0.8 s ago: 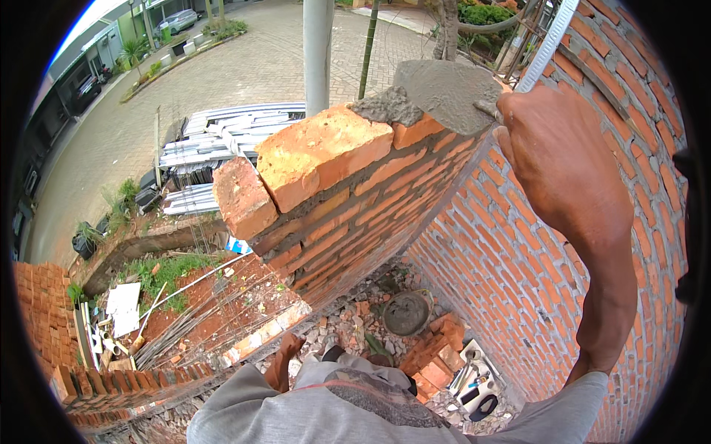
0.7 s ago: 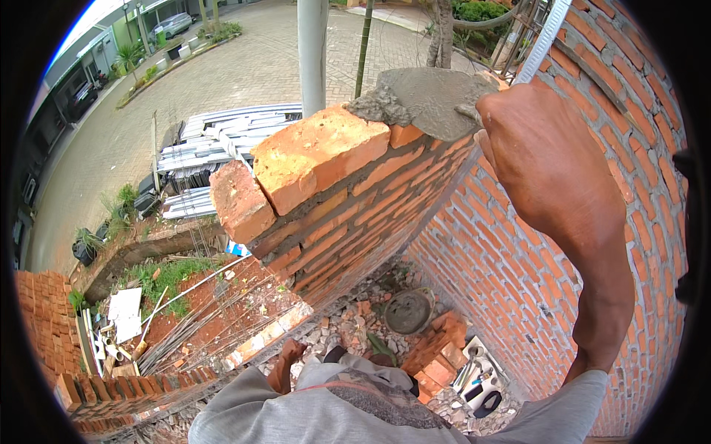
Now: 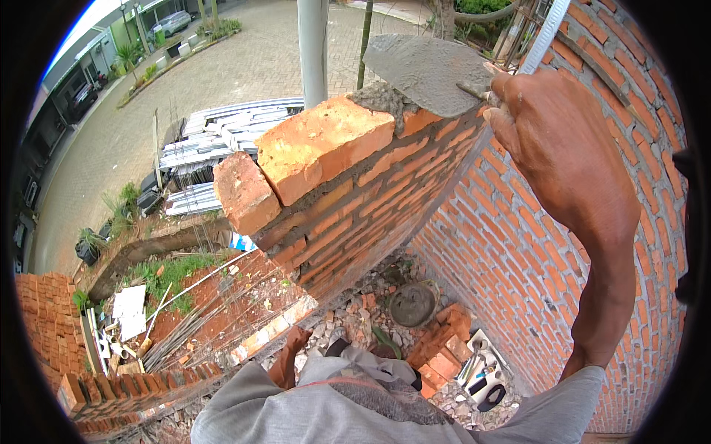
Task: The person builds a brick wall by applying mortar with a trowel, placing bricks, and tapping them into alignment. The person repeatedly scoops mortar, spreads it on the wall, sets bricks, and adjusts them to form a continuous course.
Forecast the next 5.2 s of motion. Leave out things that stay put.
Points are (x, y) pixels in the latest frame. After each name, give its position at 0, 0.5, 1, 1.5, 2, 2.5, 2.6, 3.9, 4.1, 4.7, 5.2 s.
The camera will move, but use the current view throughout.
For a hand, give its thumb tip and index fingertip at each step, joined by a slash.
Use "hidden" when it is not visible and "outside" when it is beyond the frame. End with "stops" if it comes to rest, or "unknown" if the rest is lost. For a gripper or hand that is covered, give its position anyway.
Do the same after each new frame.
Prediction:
steel trowel with wooden handle: (458, 85) (459, 94) (372, 207) (423, 318) (432, 300) (420, 317) (415, 317) (534, 175) (524, 96) (509, 85) (496, 111)
left hand: (312, 328)/(304, 341) (310, 328)/(304, 340) (305, 329)/(295, 340) (283, 362)/(279, 371) (341, 343)/(336, 341) (344, 339)/(338, 332) (344, 340)/(339, 333) (314, 341)/(312, 341) (312, 331)/(310, 333) (288, 321)/(287, 325) (302, 319)/(302, 325)
right hand: (492, 112)/(515, 115) (494, 129)/(513, 133) (377, 237)/(379, 228) (419, 334)/(426, 330) (426, 312)/(429, 309) (413, 327)/(419, 325) (407, 324)/(412, 324) (538, 192)/(532, 197) (526, 100)/(518, 106) (525, 104)/(504, 93) (517, 139)/(504, 137)

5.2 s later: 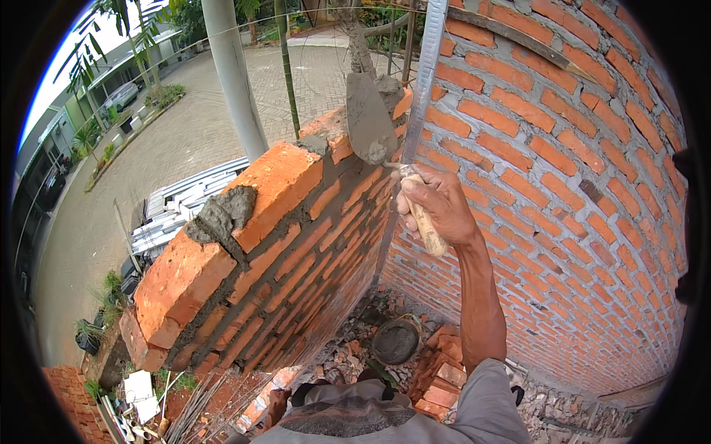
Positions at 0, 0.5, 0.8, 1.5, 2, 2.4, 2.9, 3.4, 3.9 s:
steel trowel with wooden handle: (380, 153) (431, 77) (431, 72) (409, 80) (394, 46) (387, 66) (419, 110) (371, 170) (409, 170)
left hand: (284, 385)/(286, 391) (290, 389)/(291, 395) (289, 388)/(290, 395) (289, 384)/(292, 392) (292, 388)/(292, 398) (295, 392)/(292, 401) (295, 396)/(293, 406) (294, 396)/(293, 408) (297, 393)/(299, 405)
right hand: (413, 181)/(401, 180) (467, 87)/(471, 94) (469, 83)/(467, 85) (454, 97)/(453, 94) (441, 72)/(441, 69) (416, 72)/(418, 75) (444, 126)/(428, 133) (399, 190)/(387, 191) (423, 196)/(413, 198)

